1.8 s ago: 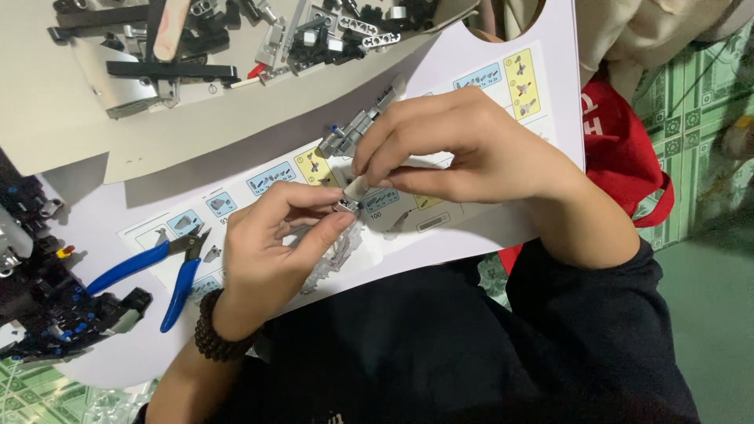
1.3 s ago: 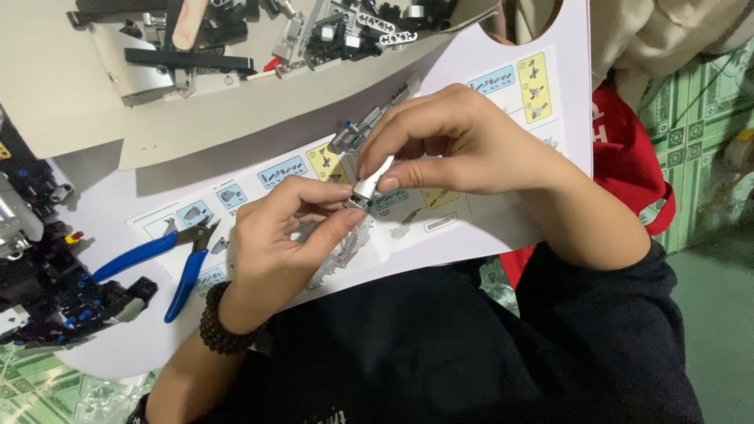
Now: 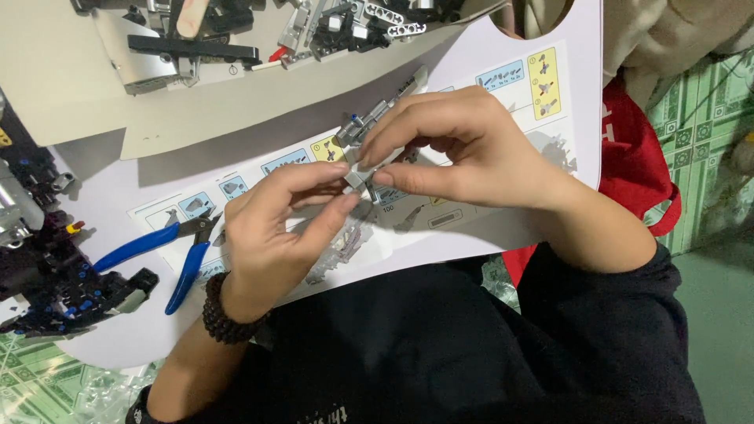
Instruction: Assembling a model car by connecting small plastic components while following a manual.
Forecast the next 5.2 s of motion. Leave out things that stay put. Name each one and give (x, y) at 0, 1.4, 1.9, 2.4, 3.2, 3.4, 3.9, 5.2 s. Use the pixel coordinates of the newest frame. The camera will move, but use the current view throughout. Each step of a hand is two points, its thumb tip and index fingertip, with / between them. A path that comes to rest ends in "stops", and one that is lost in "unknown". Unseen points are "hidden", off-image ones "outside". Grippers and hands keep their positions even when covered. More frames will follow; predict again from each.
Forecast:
silver tapered panel piece: (368, 171) (449, 100) hidden hidden (452, 117) (451, 121) (442, 137) (409, 201)
small silver connector with dark pin: (355, 185) (371, 192) (371, 192) (370, 188) (357, 191) (361, 192) hidden (371, 204)
left hand: (353, 202)/(338, 166) (363, 193)/(365, 179) (359, 189)/(366, 166) (351, 189)/(363, 163) (366, 198)/(376, 184) (361, 200)/(374, 183) (382, 198)/(363, 179) (360, 201)/(348, 180)
right hand: (383, 188)/(374, 171) (431, 120)/(444, 95) (556, 13)/(563, 19) (542, 15)/(555, 10) (438, 145)/(446, 115) (435, 150)/(443, 121) (431, 165)/(432, 129) (409, 235)/(396, 230)

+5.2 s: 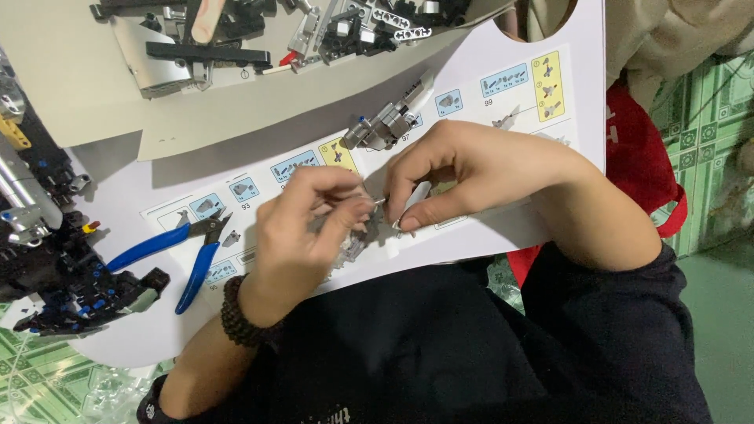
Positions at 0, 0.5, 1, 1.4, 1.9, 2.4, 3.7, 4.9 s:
silver tapered panel piece: (412, 200) (407, 196) (410, 207) (411, 202) (412, 176) (388, 153) (392, 151) (382, 164)
small silver connector with dark pin: (376, 204) (372, 197) (373, 201) (374, 205) (333, 175) (360, 166) (348, 164) (316, 183)
left hand: (365, 201)/(353, 181) (367, 200)/(360, 194) (375, 220)/(371, 218) (368, 218)/(367, 202) (326, 181)/(312, 169) (346, 164)/(352, 151) (338, 180)/(339, 154) (306, 192)/(312, 171)
right hand: (413, 234)/(400, 229) (404, 232)/(386, 224) (405, 244)/(397, 239) (409, 241)/(392, 237) (408, 209)/(393, 202) (382, 169)/(366, 160) (386, 177)/(371, 152) (387, 170)/(376, 158)

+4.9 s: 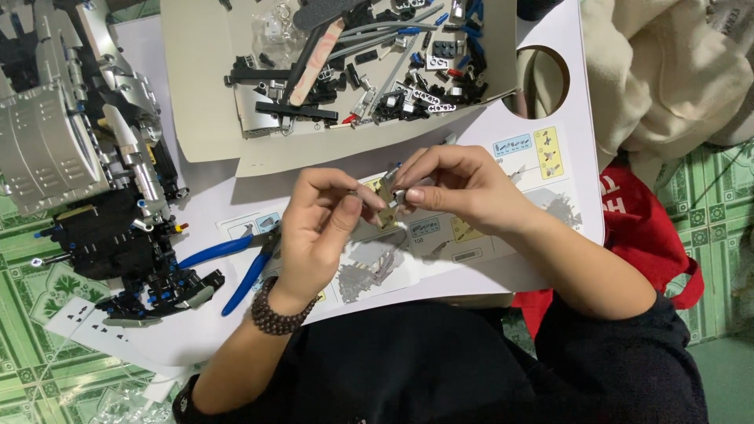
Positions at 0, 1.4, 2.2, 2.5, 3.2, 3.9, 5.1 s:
silver tapered panel piece: (408, 191) (414, 184) (412, 190) (409, 185) (415, 189) (417, 189) (455, 153)
small silver connector with dark pin: (360, 194) (385, 202) (384, 202) (382, 196) (385, 197) (384, 203) (426, 156)
left hand: (353, 199)/(358, 186) (380, 200)/(381, 186) (376, 198)/(380, 214) (375, 200)/(381, 208) (383, 203)/(382, 209) (385, 209)/(388, 216) (375, 207)/(383, 166)
right hand: (411, 195)/(404, 186) (405, 199)/(398, 184) (399, 203)/(394, 193) (403, 198)/(392, 183) (410, 195)/(397, 191) (403, 194)/(392, 189) (451, 163)/(431, 138)

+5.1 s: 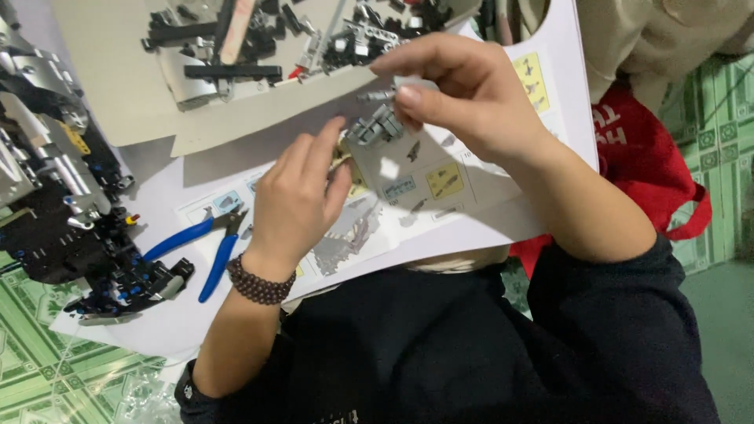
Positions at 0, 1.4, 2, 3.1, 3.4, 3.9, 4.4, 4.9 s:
silver tapered panel piece: (410, 87) (389, 130) (381, 134) (365, 144) (367, 132) (379, 120) (410, 93) (404, 102)
small silver connector with dark pin: (377, 95) (357, 145) (352, 148) (351, 143) (354, 131) (360, 126) (378, 108) (370, 114)
silver subassembly with blue pin: (377, 125) (377, 125) (377, 125) (377, 125) (377, 125) (351, 137) (338, 138) (331, 133)
left hand: (340, 164)/(339, 116) (348, 154)/(348, 152) (349, 154)/(346, 150) (342, 161)/(342, 145) (345, 164)/(341, 124) (339, 153)/(336, 126) (320, 160)/(306, 138) (309, 159)/(293, 137)
right hand: (407, 101)/(380, 72) (369, 152)/(357, 147) (363, 156)/(354, 140) (376, 143)/(353, 137) (381, 127)/(360, 124) (387, 136)/(371, 111) (403, 115)/(395, 95) (391, 129)/(388, 109)

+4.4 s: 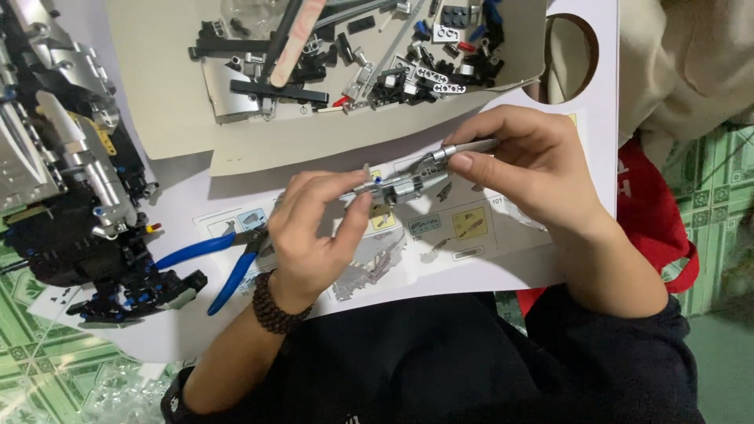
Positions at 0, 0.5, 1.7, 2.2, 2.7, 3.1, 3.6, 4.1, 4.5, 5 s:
silver tapered panel piece: (469, 147) (464, 156) (449, 167) (509, 130) (534, 120) (572, 91) (575, 78) (573, 76) (583, 60) (579, 59)
small silver connector with dark pin: (435, 155) (428, 162) (416, 170) (471, 130) (497, 116) (549, 82) (565, 67) (567, 66) hidden hidden
silver subassembly with blue pin: (399, 186) (398, 180) (400, 182) (416, 181) (415, 189) (418, 189) (419, 192) (434, 191) (442, 193) (442, 192)
left hand: (368, 196)/(359, 175) (357, 194)/(348, 174) (365, 201)/(354, 181) (362, 201)/(351, 181) (356, 202)/(347, 183) (351, 202)/(343, 183) (353, 203)/(345, 184) (367, 201)/(359, 181) (379, 202)/(379, 184) (382, 200)/(382, 179)
right hand: (459, 167)/(454, 146) (446, 179)/(448, 161) (436, 184)/(429, 165) (490, 148)/(495, 127) (515, 134)/(519, 115) (569, 105)/(562, 82) (581, 95)/(572, 73) (588, 92)/(572, 78) (603, 75)/(583, 44) (612, 69)/(598, 43)

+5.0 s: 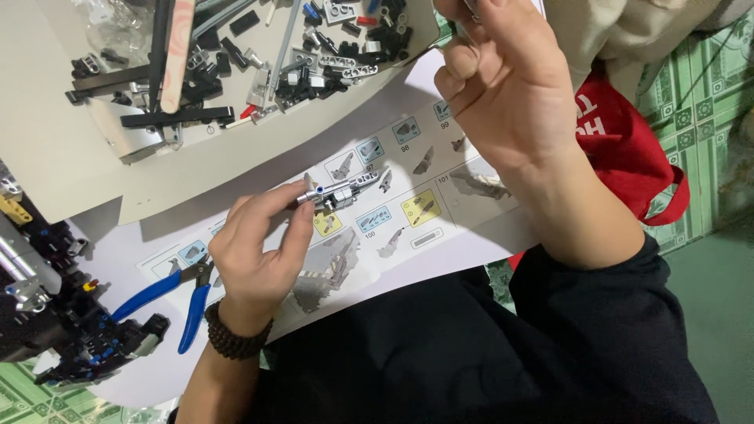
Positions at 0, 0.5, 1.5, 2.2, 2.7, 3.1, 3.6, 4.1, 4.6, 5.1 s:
silver tapered panel piece: (457, 7) (453, 7) (452, 10) (448, 13) (449, 13) (448, 14) (447, 18) (447, 55) (426, 75) (421, 82)
small silver connector with dark pin: hidden hidden hidden hidden hidden hidden hidden (405, 59) (384, 85) (376, 93)
left hand: (307, 205)/(298, 184) (308, 203)/(301, 182) (313, 203)/(306, 184) (313, 204)/(307, 183) (316, 202)/(308, 184) (316, 203)/(309, 185) (318, 203)/(310, 185) (306, 210)/(295, 190) (302, 212)/(289, 194) (298, 213)/(284, 195)
right hand: (495, 10)/outside (477, 22)/outside (478, 19)/outside (474, 23)/outside (478, 19)/outside (478, 22)/outside (476, 25)/outside (441, 69)/(433, 50) (414, 91)/(407, 65) (406, 100)/(400, 78)

